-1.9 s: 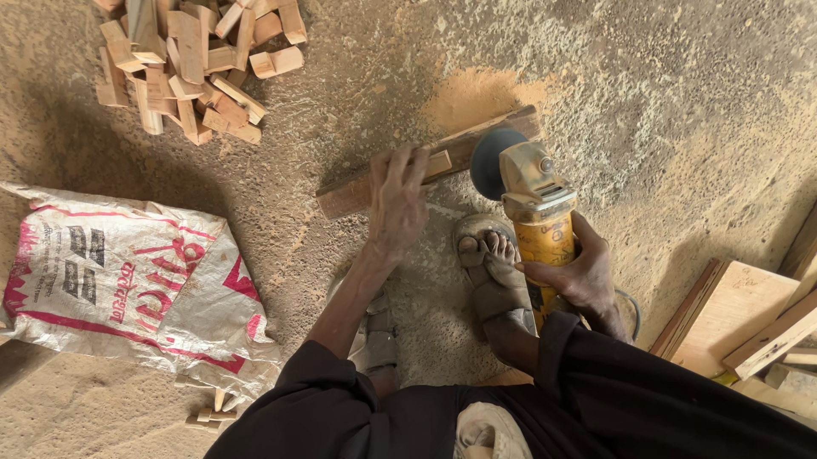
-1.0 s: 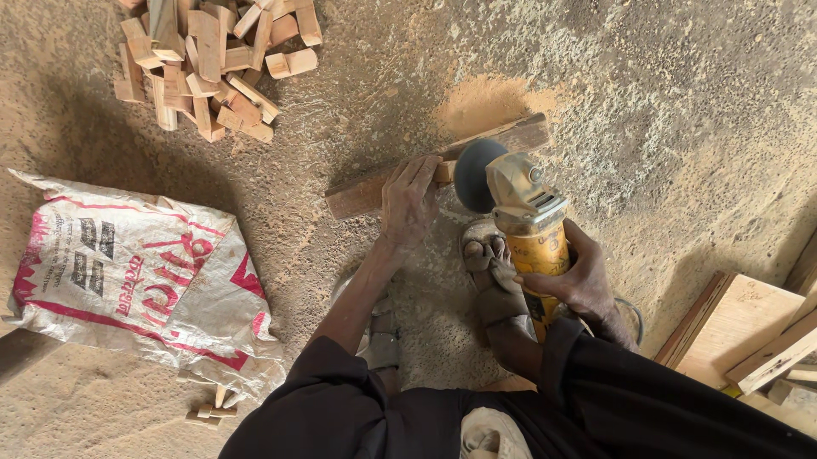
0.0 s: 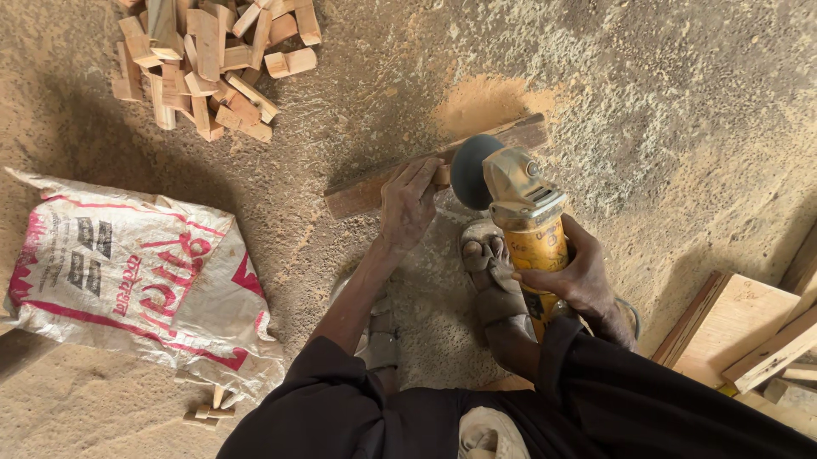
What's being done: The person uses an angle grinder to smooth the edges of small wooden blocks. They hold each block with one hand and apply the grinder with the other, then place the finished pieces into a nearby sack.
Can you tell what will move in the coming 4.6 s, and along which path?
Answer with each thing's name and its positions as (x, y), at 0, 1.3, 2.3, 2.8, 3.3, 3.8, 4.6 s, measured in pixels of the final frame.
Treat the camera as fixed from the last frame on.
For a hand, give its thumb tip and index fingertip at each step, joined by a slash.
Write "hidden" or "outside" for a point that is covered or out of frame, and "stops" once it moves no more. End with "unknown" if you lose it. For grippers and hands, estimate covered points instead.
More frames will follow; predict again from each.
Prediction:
left hand: (433, 182)/(437, 158) (430, 183)/(436, 162) (413, 186)/(420, 167) (412, 194)/(411, 142) (410, 191)/(407, 140) (418, 184)/(429, 163) (420, 187)/(423, 157)

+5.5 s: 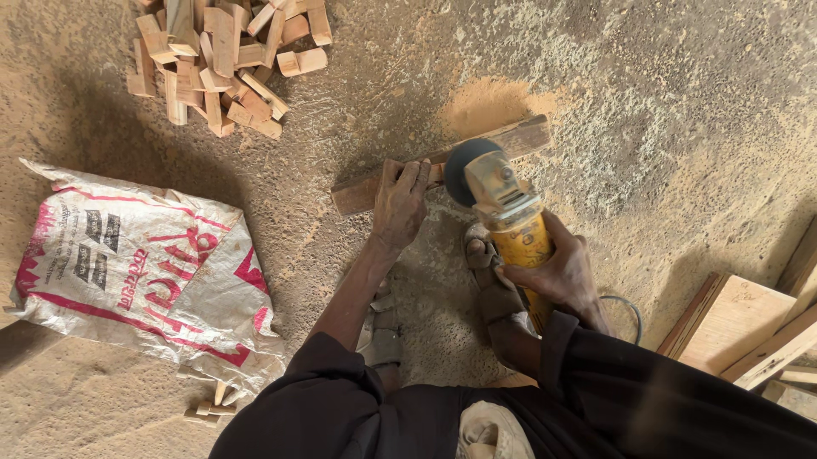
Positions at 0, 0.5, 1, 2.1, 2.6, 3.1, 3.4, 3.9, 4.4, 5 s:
yellow angle grinder: (514, 219) (523, 223) (536, 229) (536, 222) (537, 221) (537, 218) (533, 220) (532, 222) (541, 228) (534, 229)
small notched wooden block: (434, 173) (438, 174) (439, 173) (444, 173) (445, 178) (443, 179) (440, 178) (439, 181) (421, 180) (430, 190)
left hand: (421, 184)/(427, 157) (420, 185)/(424, 160) (412, 181)/(424, 162) (431, 185)/(441, 159) (435, 185)/(442, 163) (430, 187)/(440, 163) (429, 188)/(436, 164) (433, 189)/(441, 168) (421, 194)/(414, 151) (416, 197)/(424, 176)
right hand: (505, 268)/(525, 215) (510, 275)/(532, 222) (523, 281)/(539, 236) (529, 283)/(537, 231) (528, 279)/(539, 228) (530, 277)/(538, 226) (527, 281)/(536, 232) (527, 283)/(537, 230) (527, 283)/(539, 233) (523, 286)/(535, 238)

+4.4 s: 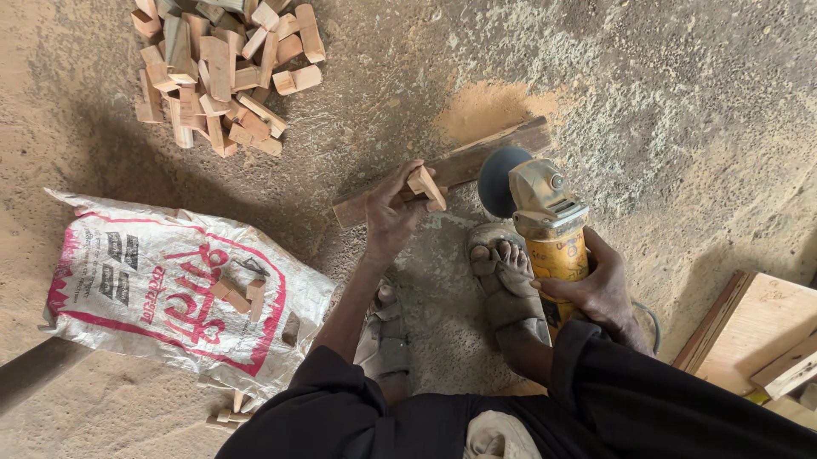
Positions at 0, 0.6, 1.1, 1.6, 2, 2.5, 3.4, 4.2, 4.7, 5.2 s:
yellow angle grinder: (550, 229) (543, 231) (542, 226) (532, 232) (557, 223) (554, 223) (545, 229) (520, 228) (543, 218) (545, 225)
small notched wooden block: (426, 186) (437, 195) (443, 194) (437, 193) (441, 185) (443, 188) (437, 185) (438, 191) (448, 184) (436, 169)
left hand: (427, 200)/(418, 157) (423, 202)/(430, 181) (429, 203)/(435, 178) (435, 195)/(436, 174) (427, 194)/(424, 168) (425, 199)/(427, 172) (427, 195)/(423, 177) (428, 204)/(433, 180) stops
right hand: (537, 287)/(550, 235) (533, 290)/(545, 240) (532, 288)/(543, 234) (529, 297)/(536, 242) (542, 282)/(555, 231) (544, 281)/(556, 230) (534, 289)/(547, 238) (515, 281)/(529, 227) (535, 271)/(548, 222) (534, 281)/(550, 230)

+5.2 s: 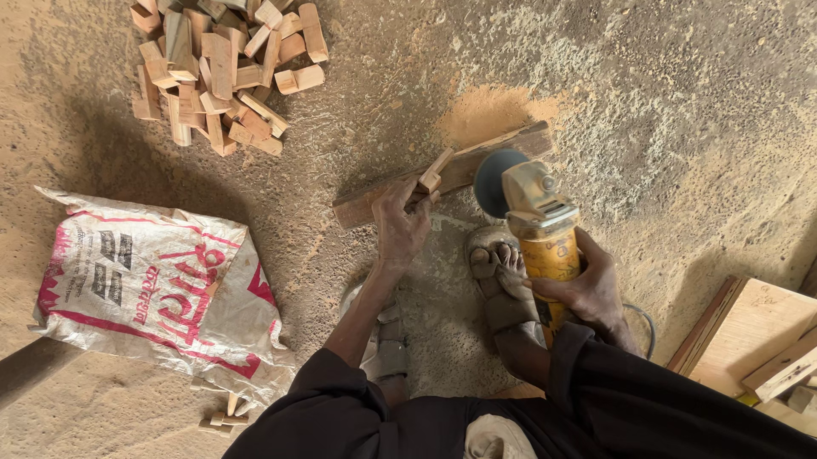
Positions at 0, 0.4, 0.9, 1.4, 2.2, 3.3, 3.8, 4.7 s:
yellow angle grinder: (543, 228) (544, 233) (539, 233) (512, 230) (508, 223) (540, 206) (572, 185) (687, 190)
small notched wooden block: (434, 171) (415, 184) (440, 179) (436, 186) (434, 188) (431, 163) (333, 185) (319, 205)
left hand: (433, 196)/(426, 185) (423, 211)/(402, 200) (431, 199)/(423, 172) (419, 203)/(428, 177) (420, 201)/(428, 176) (427, 170)/(425, 160) (326, 187)/(330, 167) (312, 215)/(322, 190)
right hand: (531, 284)/(547, 233) (530, 287)/(546, 243) (527, 288)/(542, 242) (508, 280)/(530, 219) (504, 272)/(525, 211) (517, 256)/(550, 213) (537, 228)/(580, 175) (625, 215)/(656, 170)

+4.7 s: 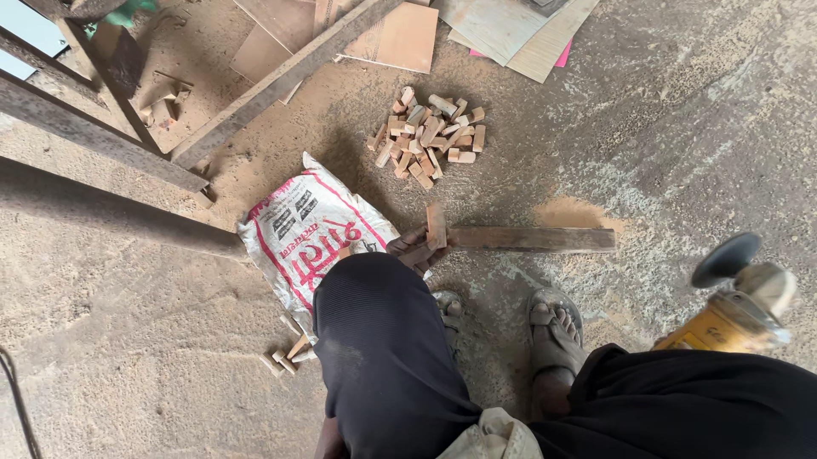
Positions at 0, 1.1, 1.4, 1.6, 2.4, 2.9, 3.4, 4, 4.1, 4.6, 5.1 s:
yellow angle grinder: (730, 319) (654, 310) (629, 331) (626, 339) (630, 343) (635, 333) (627, 324) (626, 332) (621, 331) (579, 325) (583, 324)
small notched wooden block: (437, 226) (420, 217) (423, 196) (425, 193) (419, 124) hidden hidden hidden hidden hidden hidden
small reddish wooden block: hidden (347, 264) (347, 264) (347, 264) (347, 264) (347, 264) (351, 267) (366, 228) (418, 230) (516, 247) (519, 253)
left hand: (430, 228)/(442, 219) (419, 218)/(427, 216) (423, 196)/(432, 197) (425, 196)/(428, 194) (414, 130)/(416, 120) (318, 219)/(316, 211) (341, 272)/(357, 245) (351, 241)/(363, 233) (407, 254)/(410, 239) (501, 267)/(509, 249) (494, 284)/(508, 259)
right hand: (671, 320)/(705, 304) (634, 339)/(644, 322) (608, 362)/(622, 341) (602, 371)/(620, 352) (605, 376)/(628, 359) (612, 369)/(632, 339) (607, 360)/(628, 331) (604, 364)/(626, 345) (598, 364)/(619, 339) (563, 363)/(590, 333) (563, 357)/(590, 328)

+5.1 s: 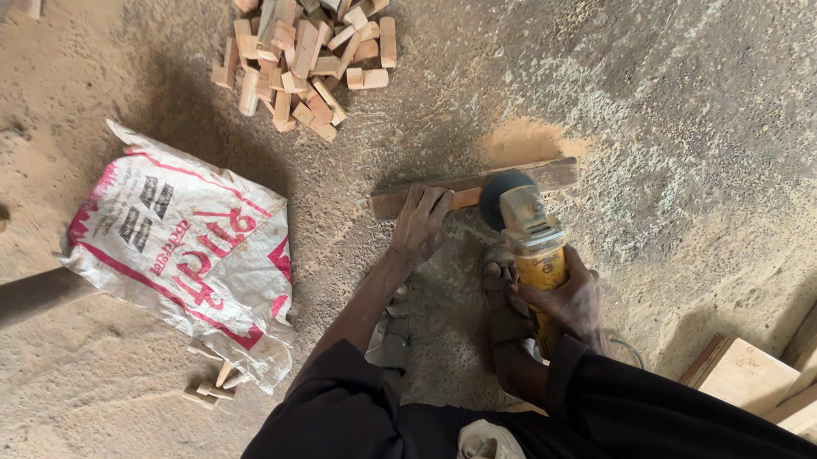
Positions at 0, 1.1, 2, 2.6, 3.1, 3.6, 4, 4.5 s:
yellow angle grinder: (536, 249) (525, 240) (539, 234) (530, 244) (516, 246) (515, 235) (531, 245) (545, 249)
right hand: (519, 289)/(543, 250) (514, 281)/(540, 235) (525, 277)/(551, 238) (517, 287)/(540, 250) (509, 290)/(536, 238) (504, 275)/(531, 230) (516, 288)/(543, 250) (525, 292)/(550, 261)

